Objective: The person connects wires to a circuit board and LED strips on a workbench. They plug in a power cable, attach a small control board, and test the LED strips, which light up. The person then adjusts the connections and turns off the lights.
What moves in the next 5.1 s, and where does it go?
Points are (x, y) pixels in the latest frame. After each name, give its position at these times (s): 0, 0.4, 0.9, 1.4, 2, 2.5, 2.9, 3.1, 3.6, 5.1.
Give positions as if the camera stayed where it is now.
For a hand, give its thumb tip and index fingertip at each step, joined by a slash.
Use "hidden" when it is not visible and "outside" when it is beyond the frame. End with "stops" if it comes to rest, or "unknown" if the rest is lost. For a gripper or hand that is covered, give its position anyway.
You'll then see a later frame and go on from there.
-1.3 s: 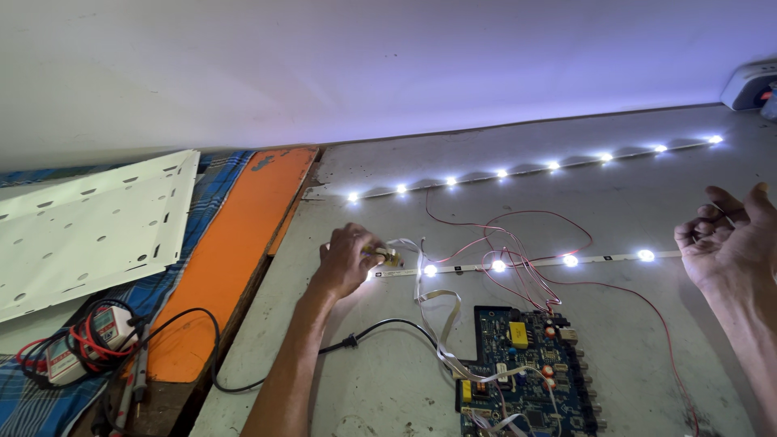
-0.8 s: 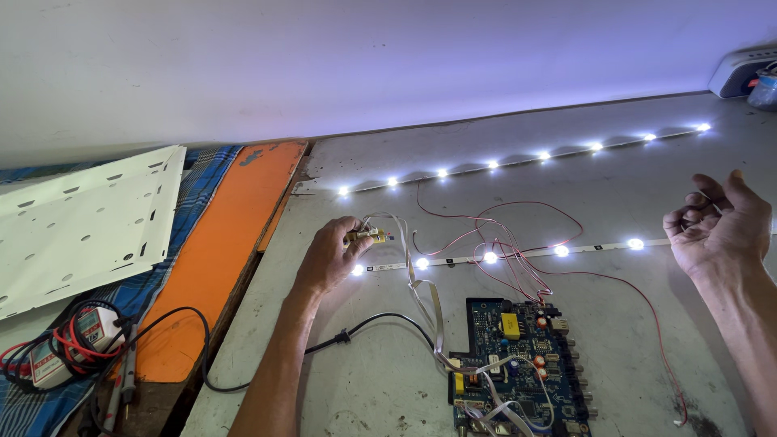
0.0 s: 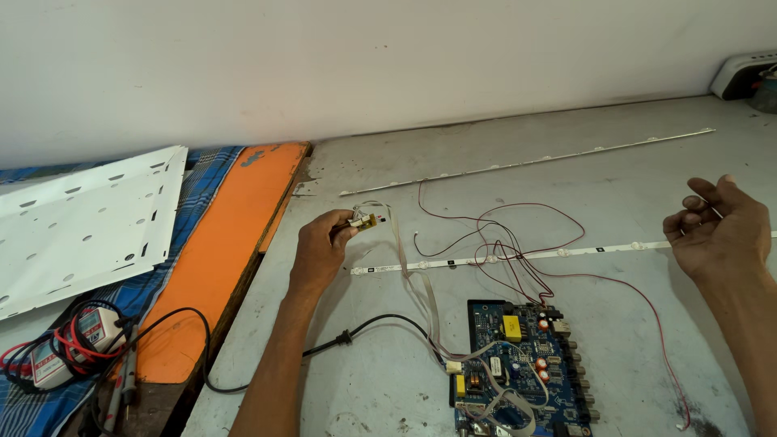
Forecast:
left hand: (356, 228)/(353, 214) (362, 234)/(351, 227) (355, 232)/(345, 228) (354, 234)/(345, 231) stops
right hand: (728, 181)/(697, 185) (715, 184)/(695, 186) (716, 184)/(695, 187) (713, 184)/(695, 186) (709, 184)/(693, 184) stops

